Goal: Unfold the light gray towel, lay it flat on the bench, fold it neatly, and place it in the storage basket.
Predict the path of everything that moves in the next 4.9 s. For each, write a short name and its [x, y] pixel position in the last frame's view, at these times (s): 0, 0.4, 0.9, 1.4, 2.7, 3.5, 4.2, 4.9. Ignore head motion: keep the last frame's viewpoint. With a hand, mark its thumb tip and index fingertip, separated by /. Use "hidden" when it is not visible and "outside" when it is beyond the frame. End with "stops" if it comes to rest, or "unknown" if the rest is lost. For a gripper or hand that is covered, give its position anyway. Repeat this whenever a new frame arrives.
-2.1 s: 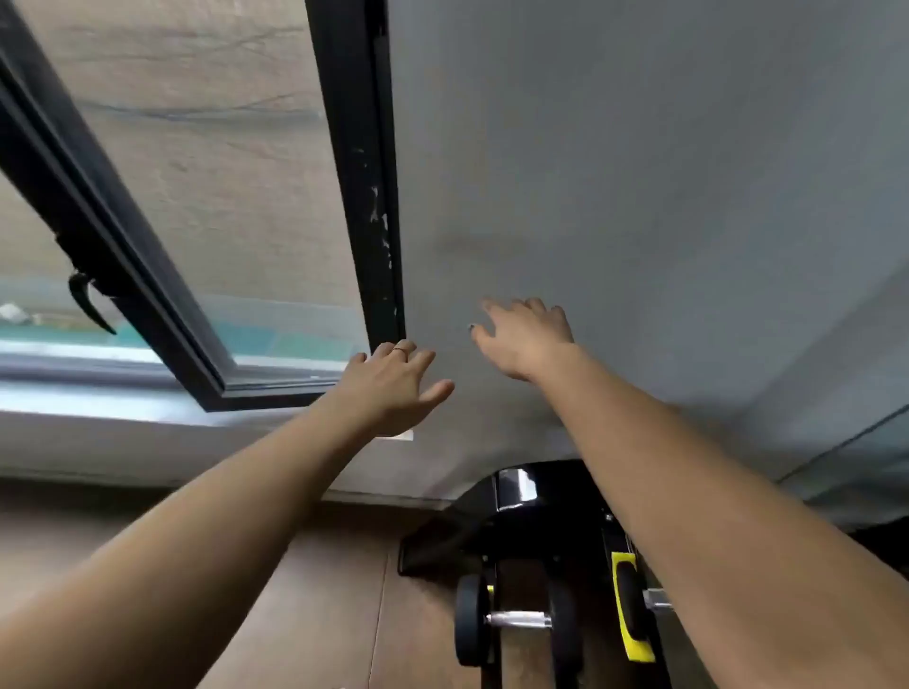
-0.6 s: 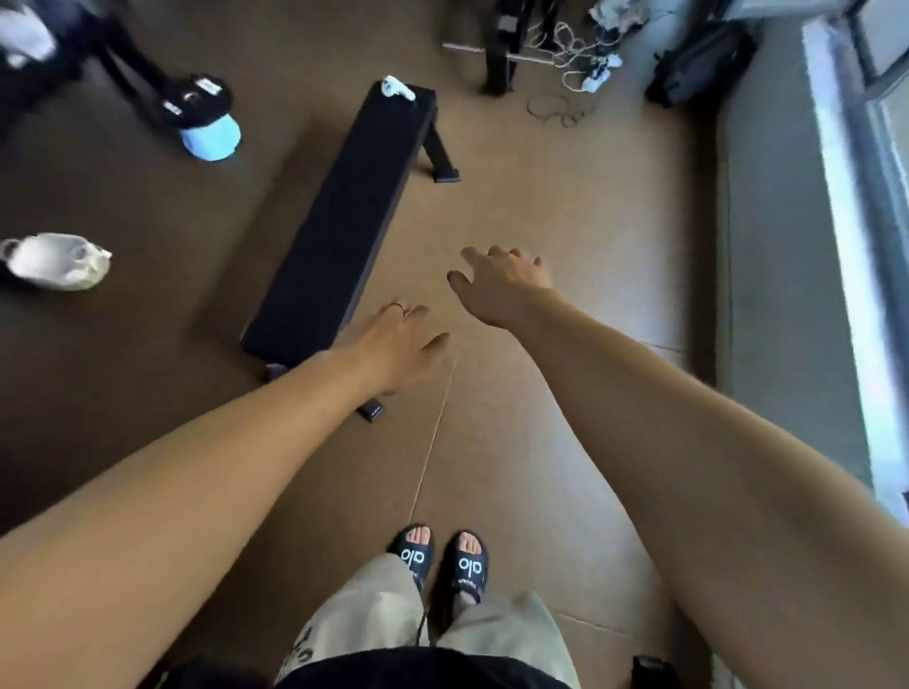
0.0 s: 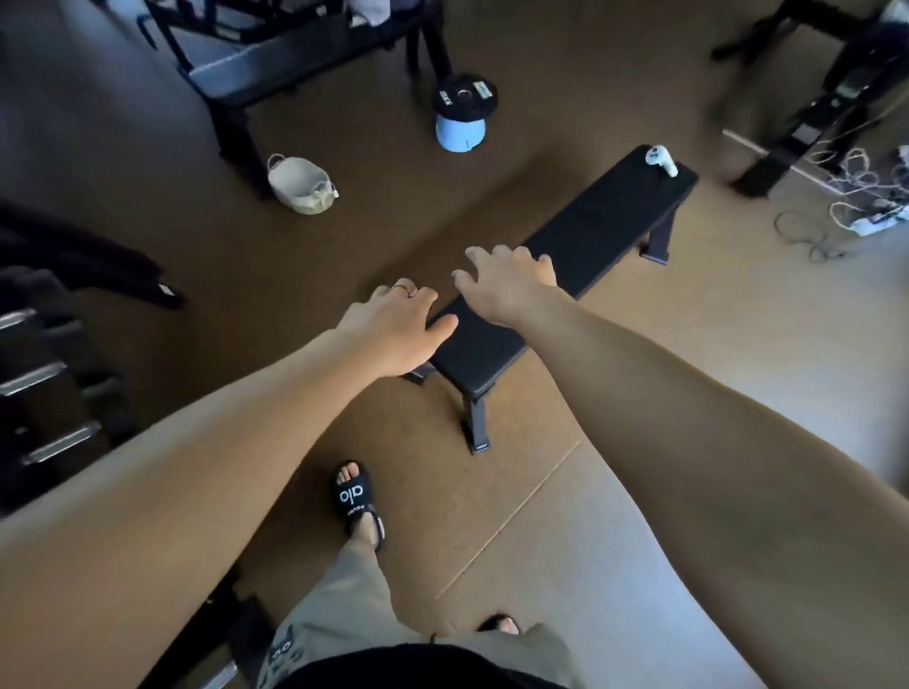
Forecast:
left hand: [456, 313]/[434, 293] [332, 170]/[328, 167] [326, 33]/[324, 41] outside outside outside [330, 19]/[320, 26] outside
right hand: [460, 268]/[472, 253] [354, 152]/[374, 152] [353, 14]/[368, 22] outside outside outside [299, 6]/[299, 13] outside

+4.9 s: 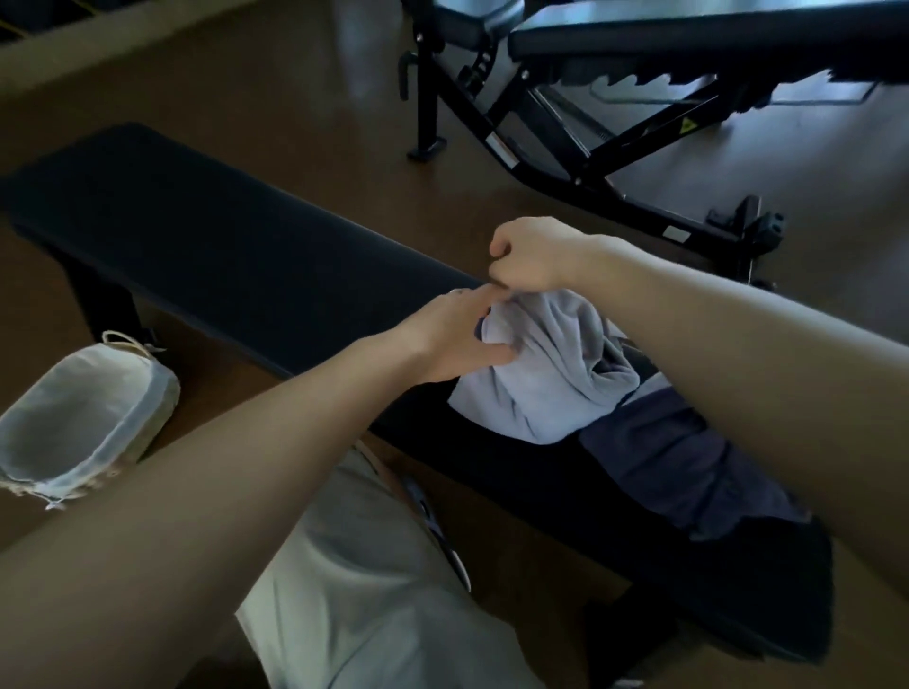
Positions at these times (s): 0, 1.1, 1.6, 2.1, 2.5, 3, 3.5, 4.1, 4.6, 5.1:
light gray towel: [547, 367] [502, 365] [489, 361] [472, 357] [435, 365] [410, 339] [347, 328] [362, 311] [321, 295] [281, 244]
dark purple towel: hidden [540, 314] [540, 314] [540, 314] [540, 314] [534, 421] [498, 423] [519, 431] [527, 411] [527, 411]
pale lavender-white towel: hidden hidden hidden [477, 298] [450, 294] [445, 293] [455, 305] stops
left hand: [514, 347]/[519, 297] [477, 291]/[489, 276] [414, 312]/[448, 296] [408, 255]/[428, 264] [376, 228]/[395, 257] [309, 176]/[337, 198] [253, 179]/[292, 207] [208, 161]/[248, 179] [167, 119]/[221, 138] [143, 139]/[149, 148]
right hand: [499, 267]/[500, 273] [476, 239]/[467, 235] [505, 320]/[514, 319] [477, 306]/[478, 330] [486, 344]/[480, 317] [466, 334]/[478, 332] [490, 332]/[485, 280] [500, 386]/[491, 373] [402, 296]/[383, 269] [287, 220]/[293, 208]

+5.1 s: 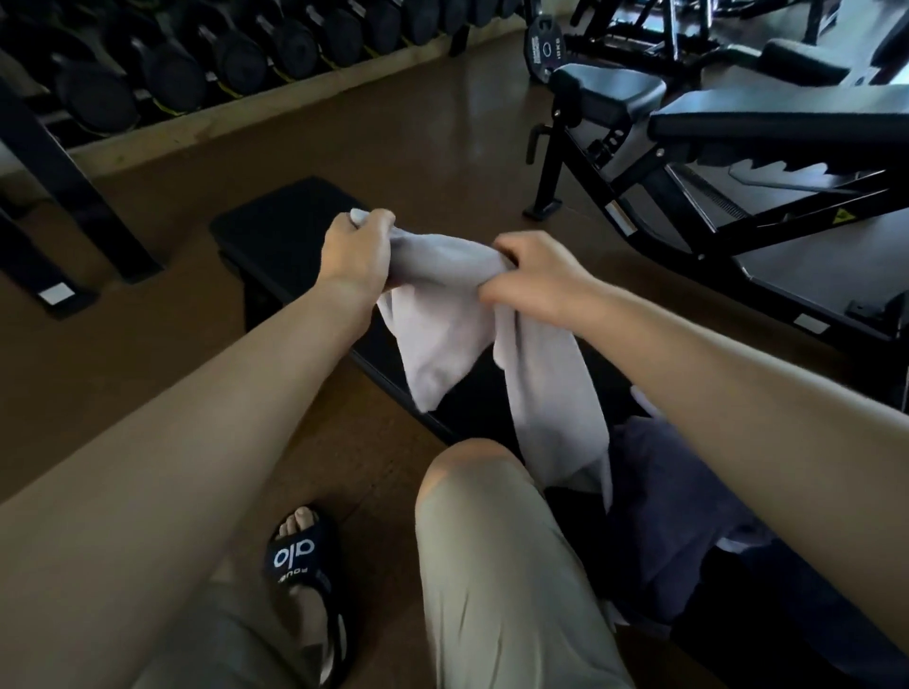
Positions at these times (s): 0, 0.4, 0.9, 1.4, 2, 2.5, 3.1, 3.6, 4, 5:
light gray towel: [490, 320] [466, 290] [431, 341] [477, 215] [456, 319] [457, 356] [434, 348] [404, 333] [421, 338] [426, 333]
left hand: [387, 217]/[386, 222] [383, 248]/[391, 261] [338, 290]/[324, 292] [358, 145]/[364, 132] [322, 324]/[346, 291] [354, 302]/[336, 288] [342, 274]/[321, 289] [264, 284]/[270, 285] [261, 280]/[254, 282] [286, 276]/[264, 263]
right hand: [484, 293]/[494, 284] [469, 221]/[464, 206] [468, 380]/[479, 354] [580, 183]/[573, 176] [457, 400]/[454, 390] [395, 312]/[397, 320] [338, 247]/[332, 248] [287, 225]/[285, 215] [353, 230]/[356, 220] [354, 240]/[361, 222]

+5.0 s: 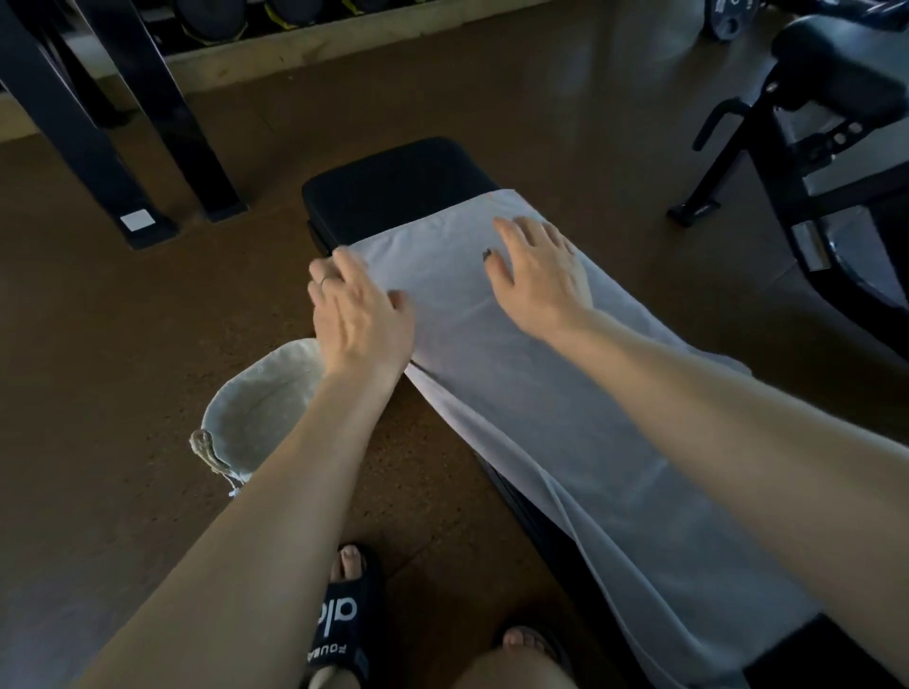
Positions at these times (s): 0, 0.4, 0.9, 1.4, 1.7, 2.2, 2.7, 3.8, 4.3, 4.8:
light gray towel: [568, 412] [599, 412] [613, 434] [604, 429] [627, 451] [593, 428] [599, 438] [571, 446] [550, 423] [552, 399]
left hand: [389, 291]/[362, 267] [610, 580]/[603, 537] outside/[720, 656] outside/[708, 687] outside [700, 649]/[683, 575] [657, 605]/[644, 492] [529, 397]/[514, 342] [509, 358]/[479, 287] [499, 357]/[475, 295]
right hand: [491, 252]/[501, 223] [638, 463]/[633, 446] [800, 555]/[791, 518] [875, 525]/[904, 476] [856, 520]/[860, 493] [869, 568]/[904, 514] [729, 490]/[734, 433] [576, 386]/[577, 338] [490, 312]/[479, 281] [491, 232]/[484, 209]

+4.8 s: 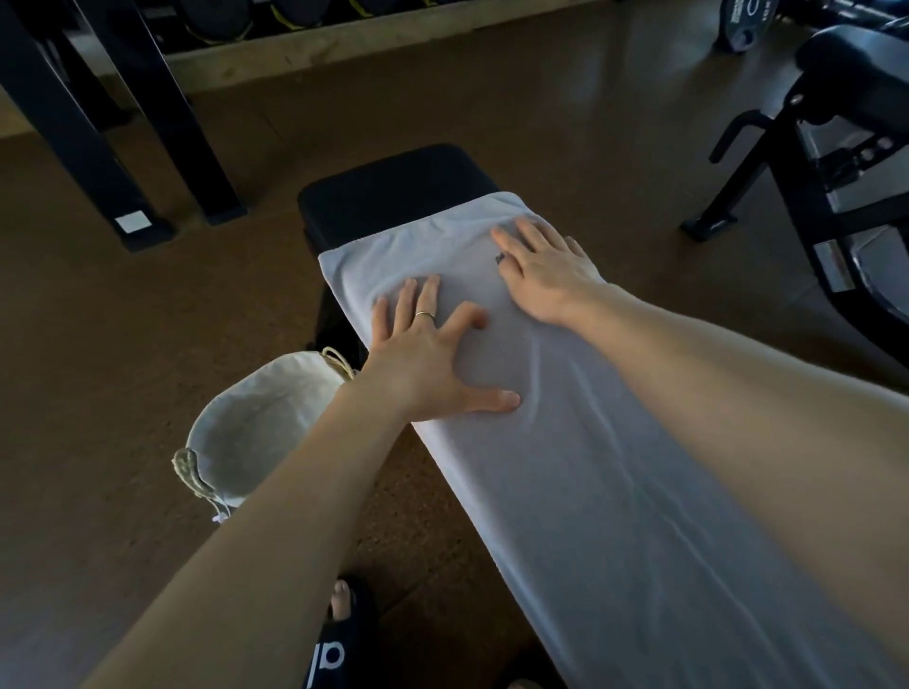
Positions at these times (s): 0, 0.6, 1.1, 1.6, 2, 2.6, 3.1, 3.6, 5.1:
light gray towel: [568, 440] [557, 408] [584, 465] [607, 460] [629, 482] [614, 481] [620, 470] [623, 473] [692, 551]
left hand: [511, 395]/[486, 321] [418, 267]/[378, 231] [556, 369]/[523, 296] [640, 549]/[590, 433] outside/[679, 580] outside outside outside [623, 615]/[595, 633]
right hand: [504, 251]/[497, 224] [482, 214]/[484, 188] [531, 285]/[525, 246] [693, 500]/[665, 431] [803, 577]/[797, 505] [878, 594]/outside [890, 573]/outside [898, 602]/[882, 591] outside/[907, 357]

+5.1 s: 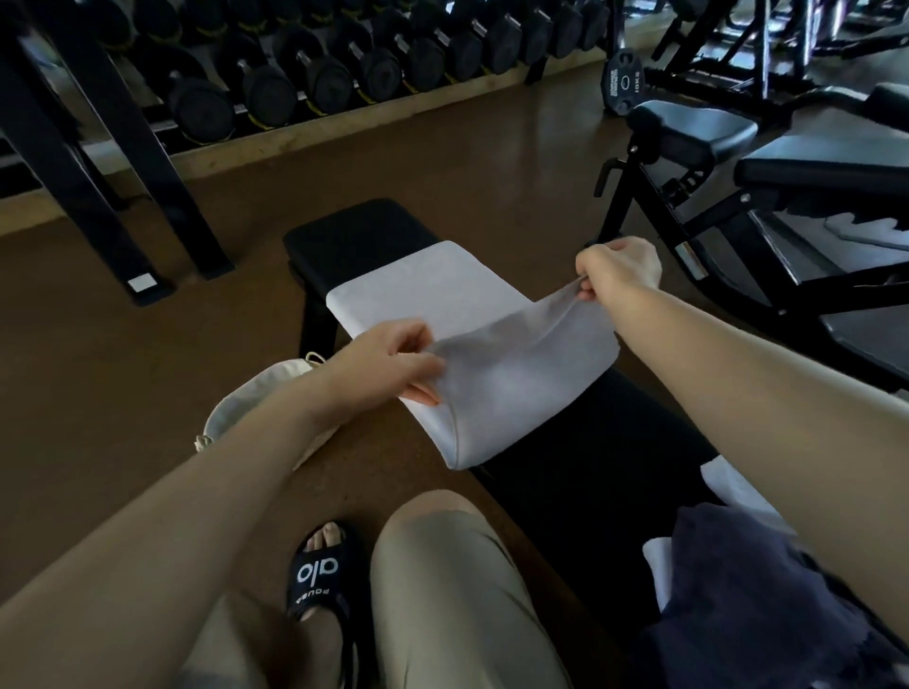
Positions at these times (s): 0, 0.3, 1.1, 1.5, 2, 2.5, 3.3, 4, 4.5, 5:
light gray towel: [490, 355] [461, 330] [445, 338] [448, 341] [449, 341] [451, 339] [448, 346] [448, 340] stops
left hand: [443, 361]/[428, 363] [365, 316]/[362, 315] [329, 296]/[329, 303] [327, 288]/[325, 291] [325, 280]/[325, 285] [334, 279]/[328, 286] [367, 271]/[359, 274] [365, 271]/[358, 273] [346, 278]/[337, 282] [337, 284]/[332, 286]
right hand: [591, 269]/[584, 263] [495, 223]/[492, 221] [463, 239]/[460, 246] [468, 244]/[470, 247] [457, 241]/[459, 244] [457, 243]/[462, 244] [426, 254]/[423, 253] [430, 246]/[429, 250] [455, 241]/[455, 244] [450, 237]/[458, 236]

